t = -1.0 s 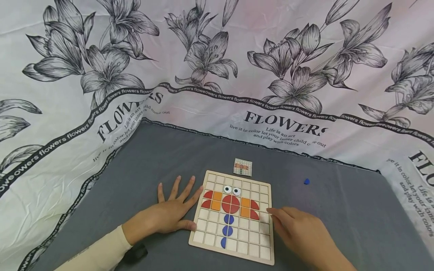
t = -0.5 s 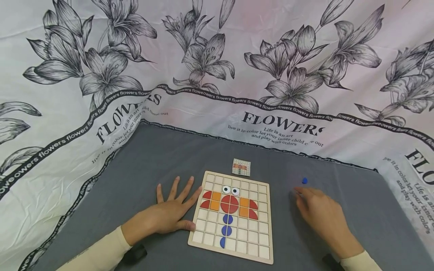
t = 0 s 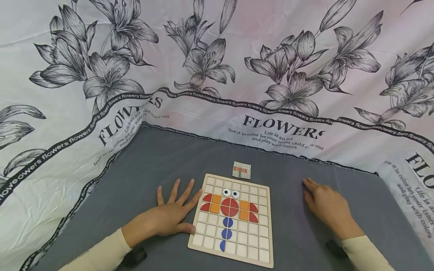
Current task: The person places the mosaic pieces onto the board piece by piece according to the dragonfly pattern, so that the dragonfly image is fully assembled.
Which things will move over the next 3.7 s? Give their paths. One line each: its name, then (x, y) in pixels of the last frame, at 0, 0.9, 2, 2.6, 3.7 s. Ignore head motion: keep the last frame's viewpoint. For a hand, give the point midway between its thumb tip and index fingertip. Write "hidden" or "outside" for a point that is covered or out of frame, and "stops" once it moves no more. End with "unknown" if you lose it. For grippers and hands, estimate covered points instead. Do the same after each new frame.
blue semicircle mosaic piece: hidden hidden (274, 189) (235, 242) (226, 245)
right hand: (307, 185) (309, 176) (279, 189) (243, 242) (232, 263)

